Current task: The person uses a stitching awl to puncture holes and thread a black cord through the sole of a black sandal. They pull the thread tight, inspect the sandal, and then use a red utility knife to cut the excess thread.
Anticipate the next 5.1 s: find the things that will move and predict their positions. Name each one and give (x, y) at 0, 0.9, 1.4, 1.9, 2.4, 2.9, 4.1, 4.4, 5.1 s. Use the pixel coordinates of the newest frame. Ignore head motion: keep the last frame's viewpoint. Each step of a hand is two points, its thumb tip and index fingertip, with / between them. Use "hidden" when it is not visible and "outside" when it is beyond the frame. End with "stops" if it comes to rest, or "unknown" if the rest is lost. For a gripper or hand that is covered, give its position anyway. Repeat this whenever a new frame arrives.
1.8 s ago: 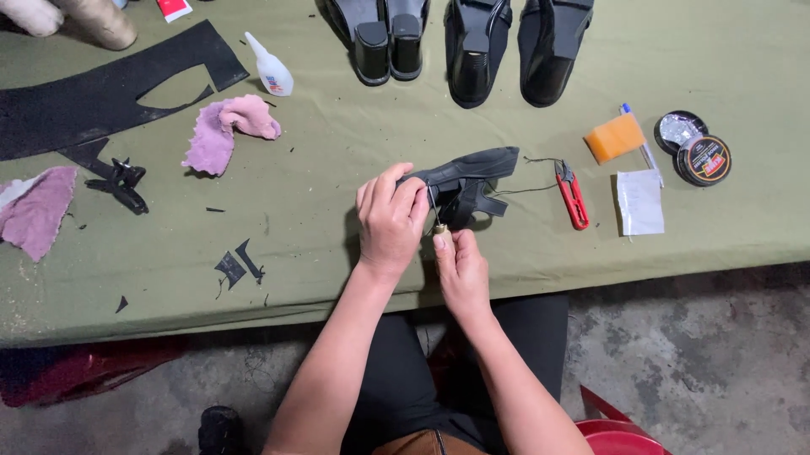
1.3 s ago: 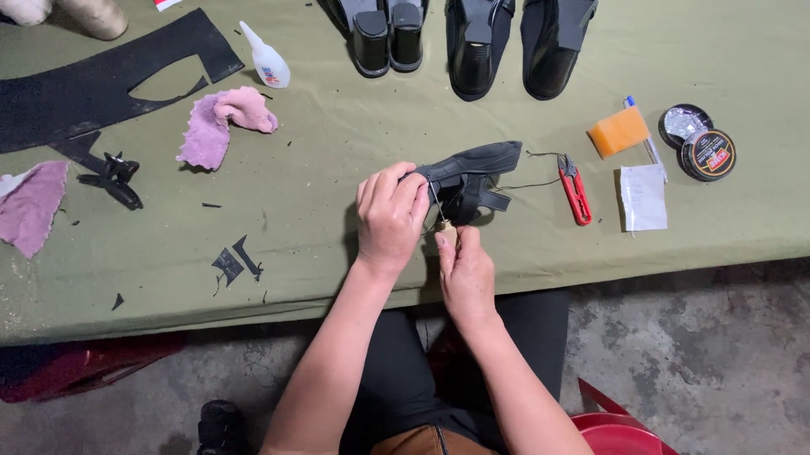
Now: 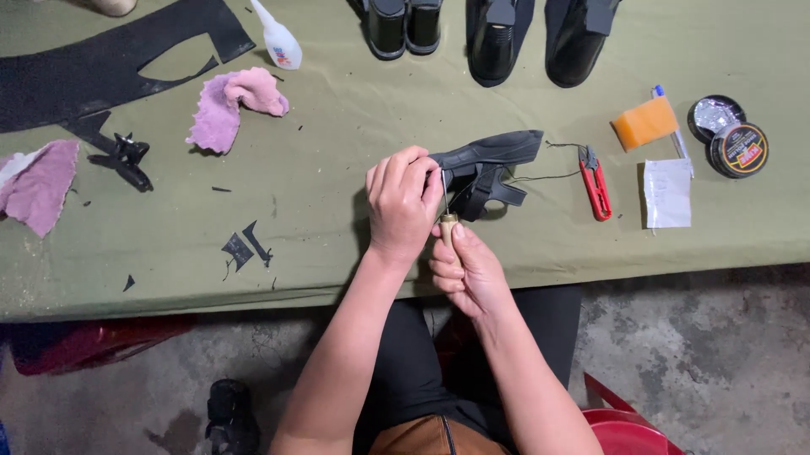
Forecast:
right hand: (456, 228)/(435, 232) (451, 234)/(432, 236) (451, 235)/(430, 236) (450, 233)/(466, 226) (456, 233)/(433, 234) (450, 231)/(466, 230) (437, 243)/(457, 227) (452, 234)/(435, 228) (461, 234)/(433, 241)

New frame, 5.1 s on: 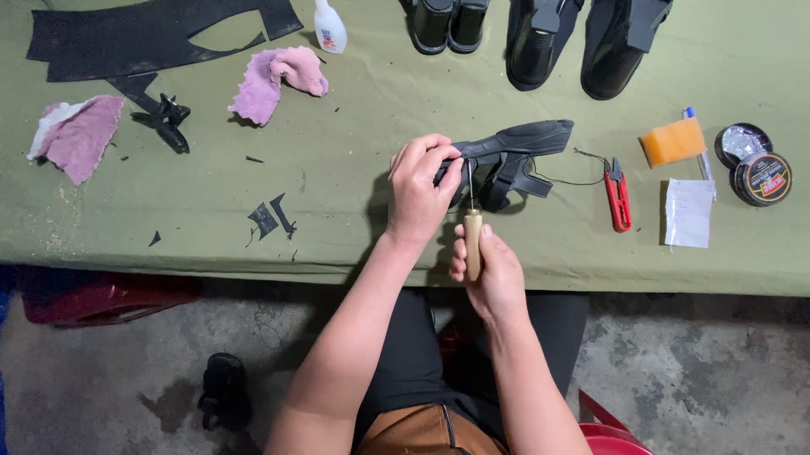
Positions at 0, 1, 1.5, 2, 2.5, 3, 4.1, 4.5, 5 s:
wooden-handled stitching awl: (473, 222) (473, 223) (472, 223) (478, 222) (512, 211) (514, 182) (539, 175) (546, 160) (541, 120)
right hand: (486, 227)/(458, 231) (481, 226)/(458, 231) (478, 225)/(457, 227) (472, 229)/(482, 225) (513, 225)/(536, 218) (515, 186)/(543, 172) (553, 187)/(567, 168) (568, 157)/(575, 146) (569, 87)/(572, 96)

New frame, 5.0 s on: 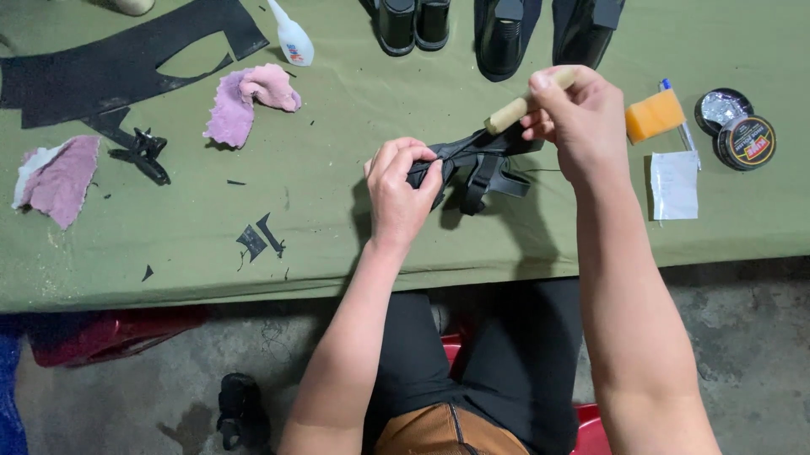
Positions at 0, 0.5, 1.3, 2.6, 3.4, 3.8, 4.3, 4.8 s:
black strapped sandal: (472, 162) (471, 164) (473, 170) (467, 167) (466, 151) (461, 130) (469, 146) (472, 155)
wooden-handled stitching awl: (509, 115) (512, 137) (506, 125) (445, 229) (452, 216) (454, 195) (450, 202) (451, 210)
left hand: (433, 162)/(430, 159) (431, 165)/(429, 164) (427, 172)/(432, 162) (426, 169)/(430, 161) (420, 157)/(423, 145) (417, 137)/(420, 124) (434, 150)/(432, 137) (438, 155)/(432, 144)
right hand: (531, 79)/(536, 88) (545, 114)/(550, 115) (530, 80)/(537, 91) (449, 268)/(441, 240) (466, 233)/(436, 238) (449, 210)/(447, 205) (454, 219)/(434, 211) (452, 225)/(448, 219)

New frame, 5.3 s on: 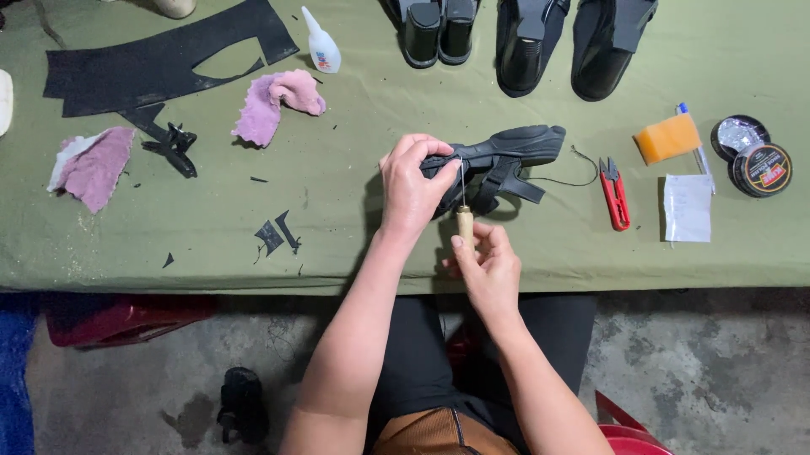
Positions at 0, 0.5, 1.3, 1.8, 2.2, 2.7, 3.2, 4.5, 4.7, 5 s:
right hand: (459, 237)/(468, 227) (467, 242)/(456, 239) (459, 246)/(466, 237) (467, 246)/(455, 236) (476, 240)/(454, 232) (463, 249)/(483, 237) (469, 249)/(463, 237) (477, 252)/(450, 247) (469, 252)/(451, 246) (462, 243)/(481, 232)

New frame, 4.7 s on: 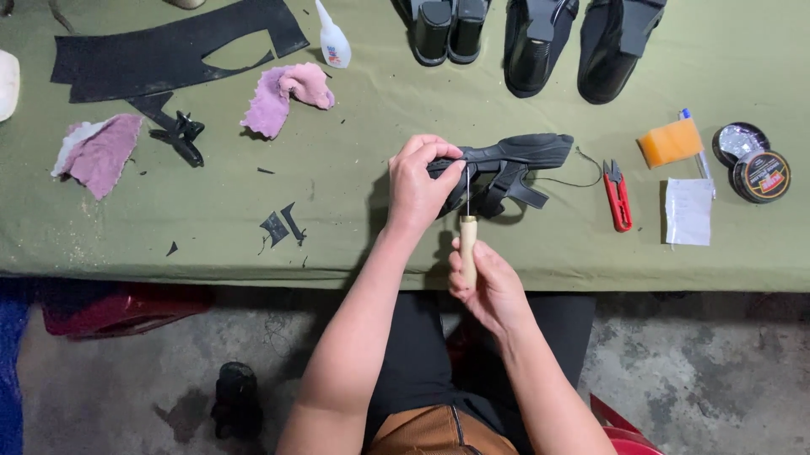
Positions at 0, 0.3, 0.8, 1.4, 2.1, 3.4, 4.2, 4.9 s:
wooden-handled stitching awl: (468, 230) (478, 221) (471, 217) (481, 216) (470, 217) (677, 225) (605, 185) (584, 136)
left hand: (460, 164)/(458, 156) (458, 159)/(456, 150) (458, 159)/(456, 149) (458, 163)/(456, 153) (458, 164)/(455, 155) (470, 191)/(470, 172) (461, 193)/(462, 156) (457, 196)/(450, 152)
right hand: (475, 248)/(456, 241) (468, 239)/(487, 229) (475, 228)/(459, 228) (474, 230)/(491, 222) (468, 230)/(465, 227) (654, 228)/(659, 241) (606, 206)/(610, 174) (580, 152)/(588, 131)

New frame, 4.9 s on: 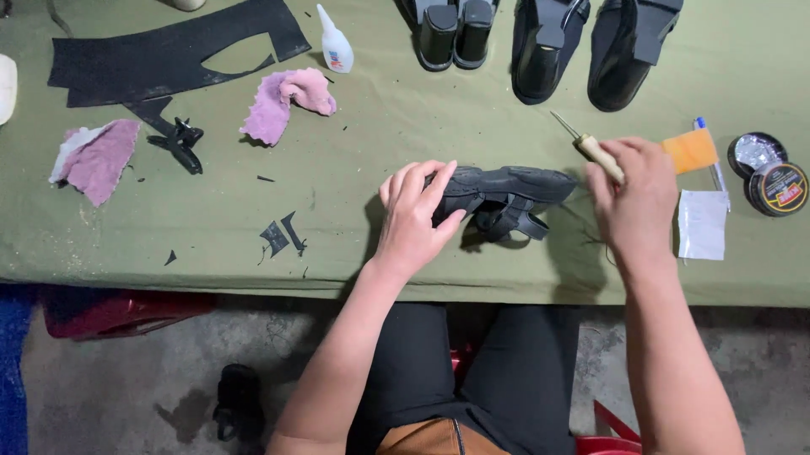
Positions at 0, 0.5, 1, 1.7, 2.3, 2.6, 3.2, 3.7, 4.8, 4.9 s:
black strapped sandal: (491, 198) (486, 197) (490, 197) (492, 195) (493, 196) (493, 195) (490, 195) (484, 196) (466, 200) (468, 199)
left hand: (460, 211)/(453, 167) (464, 210)/(455, 165) (477, 203)/(482, 170) (474, 202)/(480, 166) (473, 203)/(482, 167) (474, 204)/(481, 166) (470, 205)/(468, 154) (452, 229)/(437, 156) (447, 235)/(418, 186) (450, 236)/(423, 187)
right hand: (589, 166)/(597, 145) (491, 208)/(500, 198) (511, 194)/(514, 192) (518, 188)/(520, 188) (524, 186)/(525, 189) (525, 185)/(527, 188) (521, 179)/(526, 182) (530, 184)/(543, 185) (596, 171)/(620, 146) (594, 169)/(617, 145)

